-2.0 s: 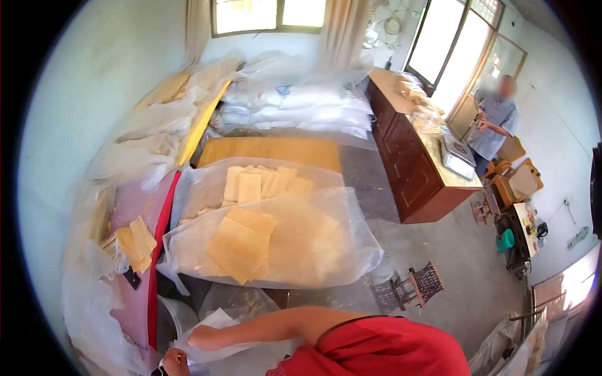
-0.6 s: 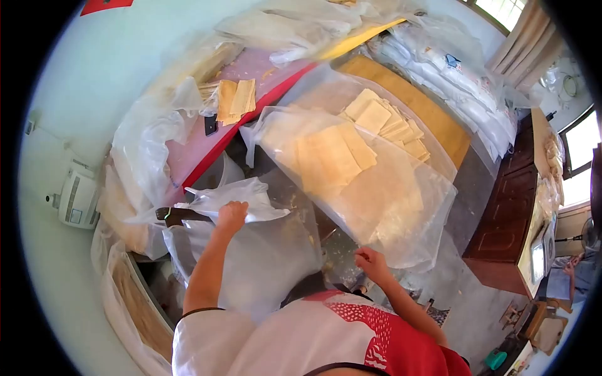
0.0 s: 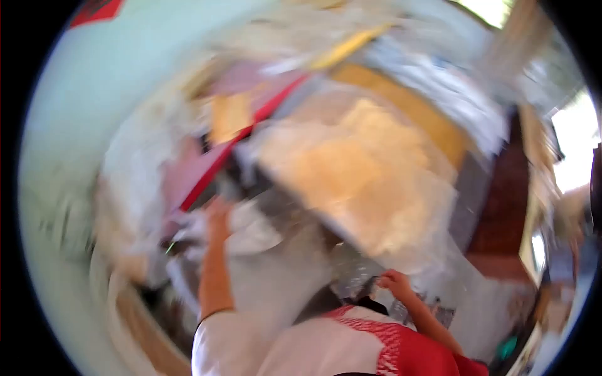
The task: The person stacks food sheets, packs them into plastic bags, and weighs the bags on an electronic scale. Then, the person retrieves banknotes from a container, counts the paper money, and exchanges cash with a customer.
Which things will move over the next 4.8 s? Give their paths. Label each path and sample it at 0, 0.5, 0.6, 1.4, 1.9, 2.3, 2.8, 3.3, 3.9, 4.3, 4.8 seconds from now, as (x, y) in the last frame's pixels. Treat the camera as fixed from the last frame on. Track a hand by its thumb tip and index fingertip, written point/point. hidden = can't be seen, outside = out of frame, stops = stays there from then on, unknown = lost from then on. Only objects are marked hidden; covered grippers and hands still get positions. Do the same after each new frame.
clear plastic bag: (246, 227) (303, 239) (376, 261) (526, 275) (545, 225) (556, 185) (552, 155) (549, 141) (547, 134) (541, 132) (540, 129)
left hand: (229, 227)/(226, 204) (327, 241)/(327, 239) (379, 254)/(378, 255) (499, 258)/(497, 255) (518, 206)/(518, 205) (536, 180)/(537, 177) (529, 134)/(530, 134) (531, 126)/(532, 128) (538, 127)/(537, 128) (531, 124)/(531, 125) (531, 122)/(531, 124)
right hand: (380, 278)/(379, 278) (378, 272)/(378, 270) (387, 265)/(386, 264) (520, 276)/(518, 274) (536, 226)/(544, 216) (543, 187)/(546, 177) (550, 180)/(549, 177) (550, 162)/(549, 160) (542, 138)/(544, 137) (536, 144)/(536, 144) (532, 129)/(531, 131)

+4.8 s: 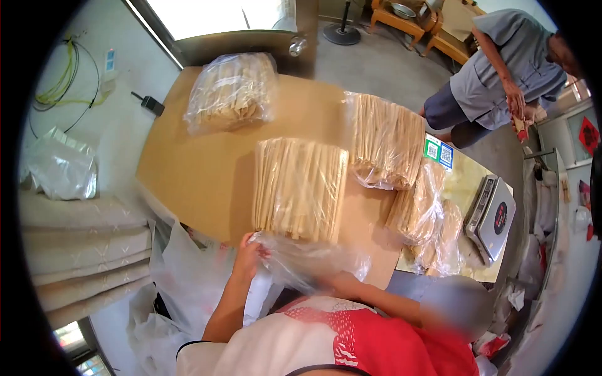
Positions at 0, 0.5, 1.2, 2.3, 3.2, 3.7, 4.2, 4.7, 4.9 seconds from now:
clear plastic bag: (309, 263) (334, 267) (334, 267) (324, 254) (321, 228) (321, 223) (318, 212) (296, 197) (316, 196)
large wrapped bundle of food sheets: (299, 190) (299, 190) (321, 219) (313, 218) (312, 214) (317, 212) (309, 218) (299, 219) (312, 224)
left hand: (258, 242)/(258, 233) (255, 204)/(244, 189) (303, 240)/(286, 212) (272, 239)/(271, 235) (249, 222)/(263, 215) (250, 234)/(261, 224) (263, 233)/(259, 219) (258, 237)/(261, 219) (288, 228)/(268, 198)
right hand: (320, 291)/(315, 276) (345, 211)/(352, 203) (360, 234)/(369, 226) (367, 223)/(365, 221) (366, 216)/(358, 208) (370, 210)/(364, 203) (355, 201)/(352, 192) (337, 201)/(333, 198) (372, 204)/(369, 197)

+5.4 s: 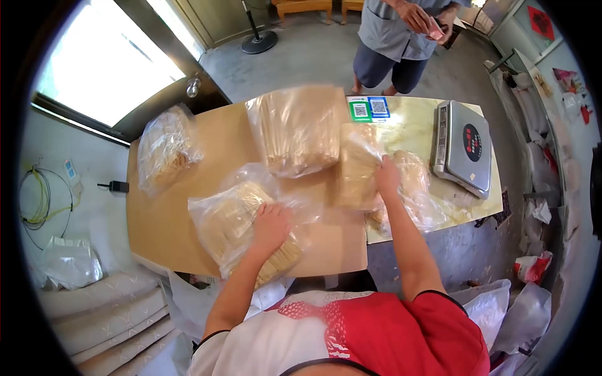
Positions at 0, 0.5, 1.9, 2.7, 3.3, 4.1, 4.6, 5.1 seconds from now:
clear plastic bag: (243, 211) (232, 209) (243, 207) (241, 206) (238, 208) (244, 209) (224, 219) (220, 215)
narrow wrapped bundle of food sheets: (359, 167) (363, 202) (345, 226) (310, 259) (303, 256) (300, 250) (288, 224) (279, 227)
left hand: (289, 226)/(291, 210) (276, 186)/(275, 167) (294, 177)/(295, 173) (315, 212)/(319, 207) (311, 202)/(313, 199) (312, 203)/(315, 197) (290, 241)/(288, 227) (298, 237)/(293, 220)
right hand: (378, 166)/(383, 159) (349, 201)/(343, 194) (354, 229)/(378, 196) (296, 258)/(302, 231) (309, 292)/(325, 259) (284, 271)/(299, 233) (307, 245)/(314, 207) (294, 260)/(288, 240)

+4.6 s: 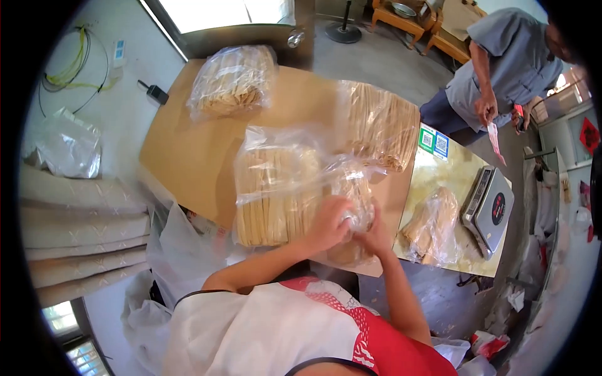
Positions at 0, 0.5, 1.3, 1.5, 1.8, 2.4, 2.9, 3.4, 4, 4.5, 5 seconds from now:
clear plastic bag: (290, 174) (285, 169) (289, 170) (289, 170) (289, 167) (299, 167) (291, 180) (273, 183) (278, 202) (261, 245) (404, 307)
large wrapped bundle of food sheets: (277, 196) (277, 196) (277, 196) (277, 196) (277, 196) (277, 196) (277, 196) (254, 190) (261, 212) (239, 231) (374, 298)
narrow wrapped bundle of food sheets: (348, 207) (336, 206) (323, 218) (323, 222) (325, 222) (331, 200) (318, 206) (313, 191) (318, 199) (324, 236) hidden
left hand: (348, 224)/(354, 209) (357, 222)/(360, 206) (335, 232)/(323, 205) (335, 233)/(319, 204) (336, 228)/(321, 193) (333, 199)/(314, 160) (247, 183)/(244, 184) (224, 208)/(226, 205) (253, 263)/(243, 250) (174, 221)/(172, 220) (349, 327)/(351, 325)
right hand: (356, 234)/(374, 202) (336, 243)/(340, 222) (342, 202)/(341, 194) (341, 208)/(340, 199) (342, 205)/(340, 197) (350, 218)/(347, 215) (328, 268)/(332, 247) (326, 238)/(335, 230) (322, 255)/(321, 246) (397, 242)/(379, 256) (416, 318)/(402, 315)

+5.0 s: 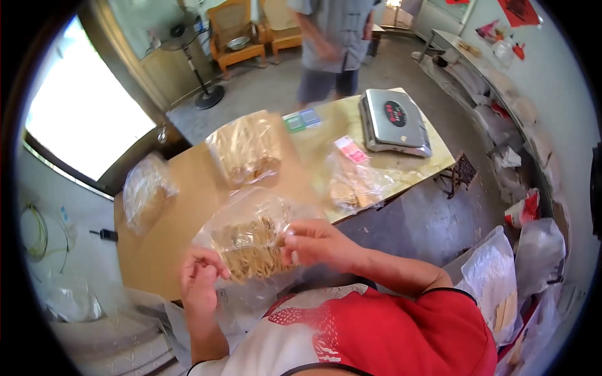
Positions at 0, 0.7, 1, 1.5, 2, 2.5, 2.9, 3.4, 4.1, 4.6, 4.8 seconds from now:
clear plastic bag: (254, 233) (418, 182) (416, 130) (394, 96) (390, 111) (398, 124) (416, 126) (412, 126) (399, 86) (391, 113) (399, 109)
large wrapped bundle of food sheets: (249, 246) (438, 184) (435, 128) (407, 93) (401, 108) (405, 121) (422, 125) (415, 127) (400, 86) (391, 120) (398, 117)
left hand: (208, 264)/(208, 261) (444, 156)/(431, 160) (471, 103)/(457, 98) (446, 59)/(420, 53) (431, 45)/(430, 31) (440, 56)/(439, 45) (454, 60)/(454, 54) (447, 56)/(451, 47) (442, 71)/(442, 65) (434, 108)/(429, 108) (454, 116)/(448, 114)
right hand: (289, 239)/(283, 245) (496, 176)/(474, 155) (495, 110)/(476, 101) (459, 97)/(439, 61) (436, 134)/(431, 127) (431, 130)/(427, 127) (433, 129)/(427, 127) (432, 123)/(429, 121) (420, 65)/(409, 67) (406, 82)/(401, 87) (412, 85)/(410, 89)

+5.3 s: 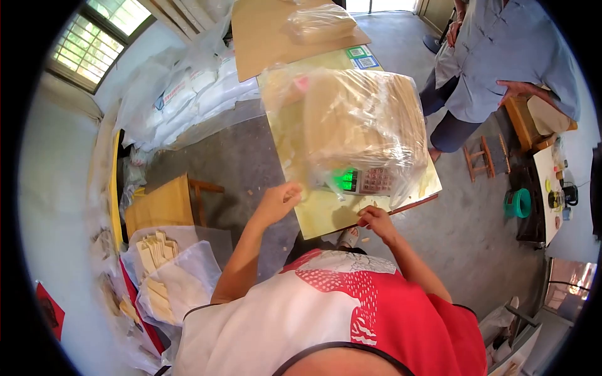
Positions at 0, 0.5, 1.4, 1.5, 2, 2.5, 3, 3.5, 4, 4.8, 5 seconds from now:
pink banknote: (302, 85) (302, 85) (290, 85) (291, 103) (254, 163) (257, 210) (237, 216) (212, 215) (130, 209) hidden hidden
wooden cabinet door: hidden hidden (269, 166) (276, 168) (276, 201) (259, 206) stops
cream plastic cash bucket: hidden hidden hidden hidden (262, 153) (309, 179) (327, 192) (264, 193) (176, 202) (169, 215) (167, 215)
left hand: (298, 198)/(298, 191) (289, 193)/(289, 188) (259, 158)/(262, 150) (274, 154)/(278, 144) (259, 200)/(263, 190) (260, 213)/(263, 210) (239, 220)/(242, 218) (217, 217)/(219, 211) (141, 212)/(139, 206) (172, 205)/(174, 201) (170, 206)/(169, 202)
right hand: (363, 214)/(360, 216) (335, 225)/(337, 224) (290, 102)/(292, 90) (295, 116)/(298, 105) (262, 168)/(263, 160) (308, 190)/(306, 199) (333, 205)/(333, 204) (272, 206)/(276, 206) (187, 206)/(191, 199) (178, 214)/(180, 205) (175, 215)/(179, 205)

